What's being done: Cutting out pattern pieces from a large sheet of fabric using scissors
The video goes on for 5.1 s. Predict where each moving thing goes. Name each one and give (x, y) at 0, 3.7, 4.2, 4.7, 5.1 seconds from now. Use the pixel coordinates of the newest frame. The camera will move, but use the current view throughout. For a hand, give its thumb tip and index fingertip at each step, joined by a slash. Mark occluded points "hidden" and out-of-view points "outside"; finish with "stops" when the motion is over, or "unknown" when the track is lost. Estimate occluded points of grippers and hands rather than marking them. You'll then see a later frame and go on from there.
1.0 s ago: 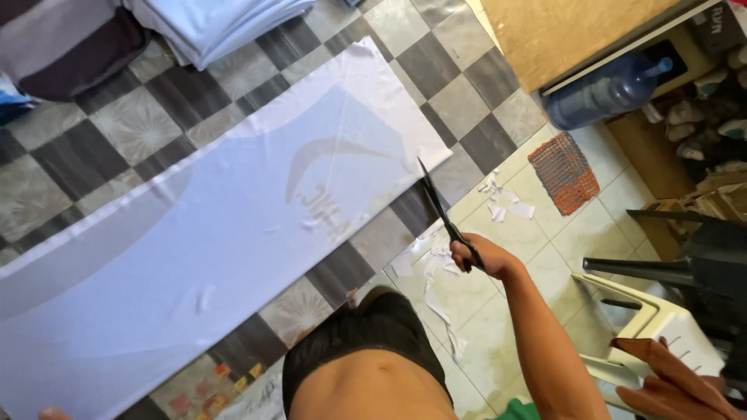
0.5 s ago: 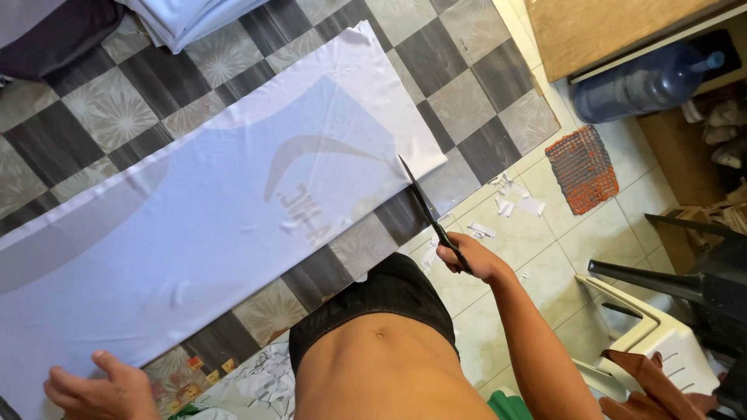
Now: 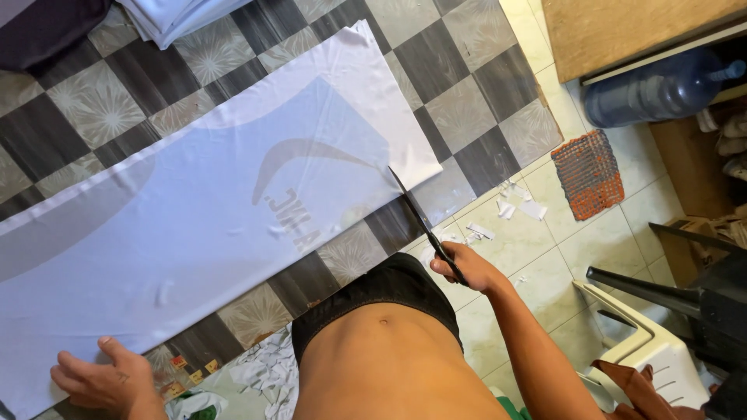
black scissors: (428, 233) (397, 191) (418, 185) (418, 176) (418, 170)
right hand: (427, 261)/(447, 265) (386, 210)/(396, 230) (416, 214)/(437, 225) (421, 208)/(440, 211) (424, 203)/(442, 207)

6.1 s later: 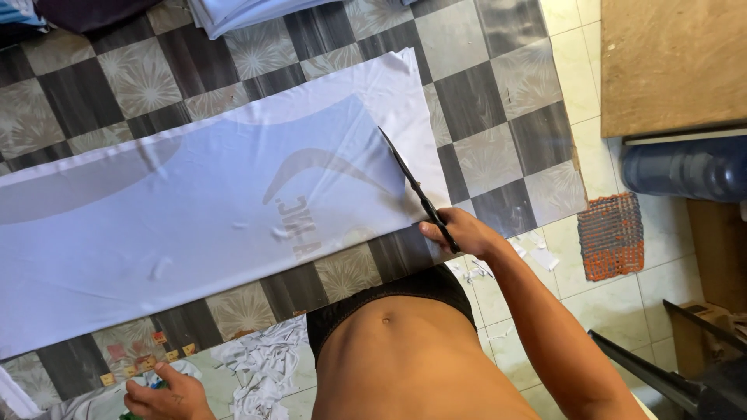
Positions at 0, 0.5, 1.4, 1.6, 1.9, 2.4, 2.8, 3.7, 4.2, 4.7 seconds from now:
black scissors: (420, 194) (412, 178) (399, 160) (394, 154) (390, 146) (383, 136) (380, 132) (427, 153) (465, 265) (460, 296)
wide white fabric offcut: hidden hidden hidden hidden hidden (389, 101) (389, 101) (409, 101) (514, 163) (514, 163)
left hand: (157, 362)/(128, 382) (160, 365)/(138, 383) (172, 373)/(150, 393) (176, 375)/(156, 395) (180, 378)/(160, 399) (185, 383)/(167, 404) (187, 385)/(170, 405) (153, 347)/(119, 357) (94, 328)/(63, 329) (69, 344)/(28, 350)
right hand: (417, 226)/(441, 234) (407, 209)/(431, 219) (393, 188)/(415, 202) (389, 179)/(417, 190) (383, 171)/(413, 184) (376, 159)/(407, 169) (373, 154)/(404, 164) (420, 181)/(438, 192) (448, 289)/(470, 304) (457, 330)/(473, 333)

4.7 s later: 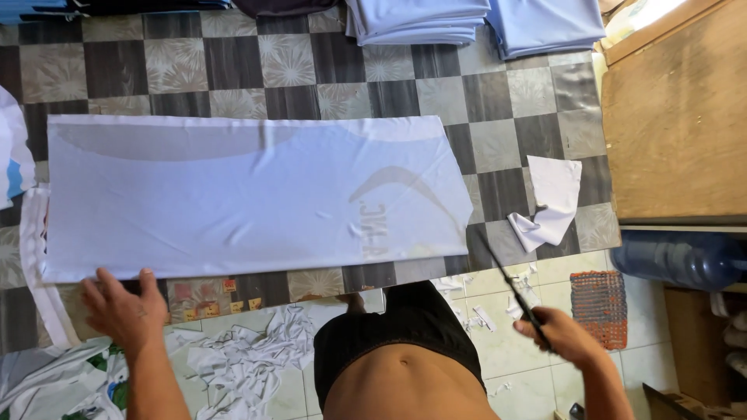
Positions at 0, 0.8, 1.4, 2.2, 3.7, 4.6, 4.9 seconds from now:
black scissors: (517, 292) (516, 132) (490, 127) (486, 124) (464, 128) (447, 132) (444, 135)
left hand: (149, 267)/(103, 266) (353, 250)/(319, 243) (361, 246)/(327, 241) (359, 256)/(324, 254) (337, 315)/(306, 324) (332, 344)/(305, 358) (332, 346)/(304, 360)
right hand: (514, 321)/(525, 328) (542, 150)/(551, 146) (518, 141)/(521, 130) (514, 138)/(521, 123) (490, 145)/(496, 130) (475, 149)/(484, 136) (470, 153)/(479, 143)

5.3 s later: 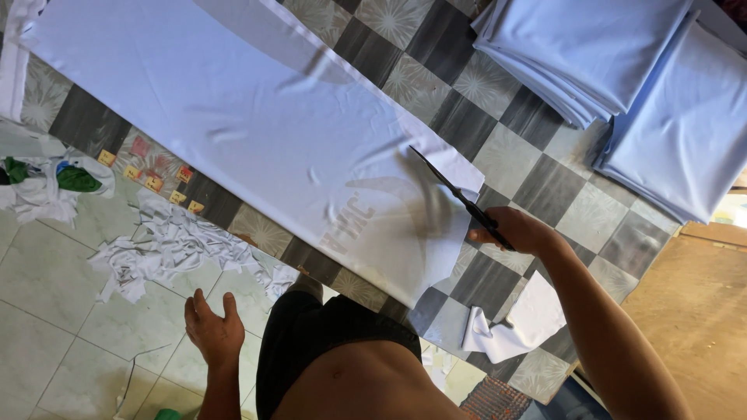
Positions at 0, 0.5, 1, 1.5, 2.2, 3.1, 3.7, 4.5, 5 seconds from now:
black scissors: (463, 201) (448, 194) (434, 193) (422, 188) (408, 176) (440, 215) (444, 297) (477, 211) (448, 168)
narrow curved white fabric offcut: hidden hidden hidden (439, 155) (439, 155) (439, 162) (510, 235) stops
left hand: (229, 298)/(197, 291) (221, 297)/(190, 292) (210, 294)/(180, 289) (205, 293)/(177, 290) (200, 298)/(174, 298) (188, 310)/(166, 309) (190, 210)/(165, 187) (212, 159)/(179, 133) (213, 155)/(177, 131)
right hand: (465, 235)/(485, 240) (445, 229)/(473, 236) (426, 225)/(450, 236) (408, 215)/(434, 232) (393, 199)/(416, 218) (424, 230)/(441, 257) (424, 304)/(440, 330) (464, 234)/(484, 237) (449, 215)/(477, 200)

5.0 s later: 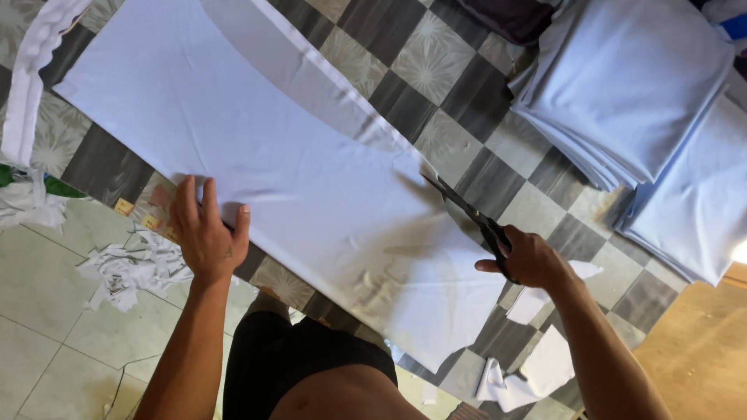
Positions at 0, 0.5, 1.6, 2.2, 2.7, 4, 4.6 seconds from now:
black scissors: (477, 218) (476, 208) (482, 219) (476, 214) (468, 209) (441, 183) (428, 175)
right hand: (478, 269)/(504, 252) (481, 244)/(501, 237) (485, 269)/(512, 255) (478, 257)/(504, 249) (469, 251)/(497, 244) (441, 232)/(475, 224) (426, 225)/(461, 216)

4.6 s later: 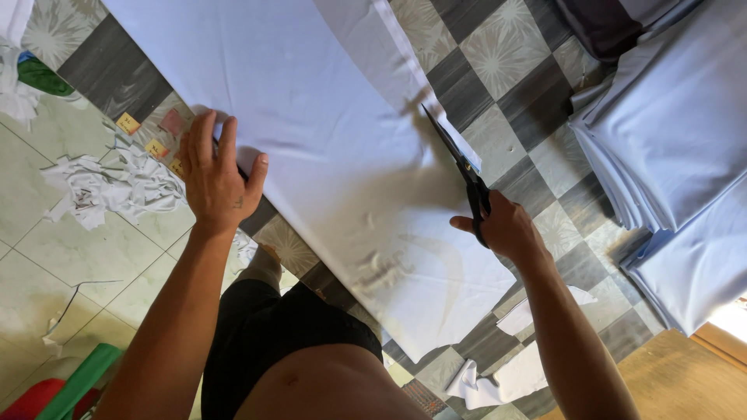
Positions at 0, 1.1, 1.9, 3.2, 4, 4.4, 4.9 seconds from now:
black scissors: (466, 170) (455, 144) (445, 124) (425, 91) (416, 70) (407, 58) (395, 41)
pale blue printed fabric panel: (310, 114) (307, 113) (305, 114) (300, 107) (293, 101) stops
right hand: (451, 221)/(486, 220) (437, 190)/(476, 193) (430, 176)/(470, 175) (407, 140)/(446, 152) (405, 112)/(436, 131) (397, 100)/(431, 120) (386, 79)/(417, 98)

